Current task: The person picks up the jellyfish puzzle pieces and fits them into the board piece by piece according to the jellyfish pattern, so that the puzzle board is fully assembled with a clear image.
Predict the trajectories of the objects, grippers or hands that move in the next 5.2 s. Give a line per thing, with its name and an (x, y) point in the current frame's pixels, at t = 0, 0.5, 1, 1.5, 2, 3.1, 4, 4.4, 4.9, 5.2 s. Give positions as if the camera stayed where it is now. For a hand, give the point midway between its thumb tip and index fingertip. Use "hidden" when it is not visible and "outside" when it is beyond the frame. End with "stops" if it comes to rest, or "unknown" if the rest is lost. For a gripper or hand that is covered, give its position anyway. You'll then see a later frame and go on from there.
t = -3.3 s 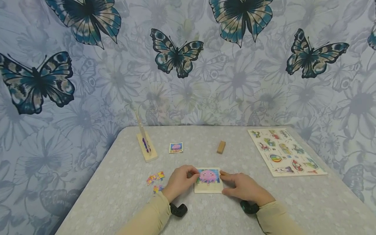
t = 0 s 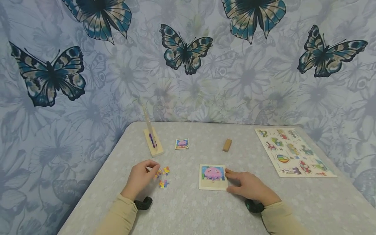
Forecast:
blue, pink and yellow puzzle piece: (164, 183) (164, 183) (165, 184) (163, 176) (164, 177) (221, 181) stops
left hand: (155, 166) (158, 176) (160, 183) (157, 177) (159, 172) (217, 175) (218, 179) (220, 182) (220, 181) (212, 170)

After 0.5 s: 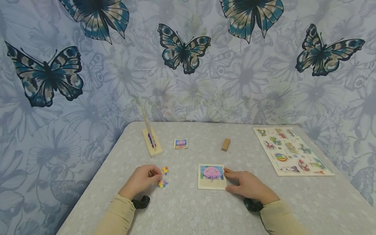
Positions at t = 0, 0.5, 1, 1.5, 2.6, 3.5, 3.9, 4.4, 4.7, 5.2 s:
blue, pink and yellow puzzle piece: (163, 183) (164, 184) (162, 176) (163, 176) (219, 180) stops
left hand: (157, 175) (158, 183) (156, 176) (158, 172) (216, 174) (217, 179) (219, 181) (218, 180) (211, 169) (159, 156)

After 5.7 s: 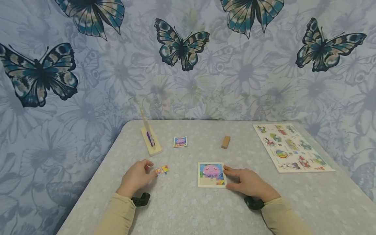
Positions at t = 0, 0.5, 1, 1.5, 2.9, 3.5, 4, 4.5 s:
orange and pink puzzle piece: (157, 172) (156, 172) (154, 173) (154, 172) (213, 181) stops
left hand: (150, 169) (152, 171) (151, 172) (152, 163) (207, 178) (208, 179) (207, 176) (209, 181)

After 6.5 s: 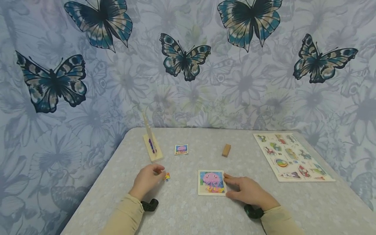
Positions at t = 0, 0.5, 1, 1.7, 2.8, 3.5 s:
yellow puzzle piece with blue tab: (167, 176) (166, 176) (166, 176) (168, 179) (172, 178) (195, 183)
left hand: (161, 171) (163, 177) (164, 177) (165, 174) (168, 176) (192, 178)

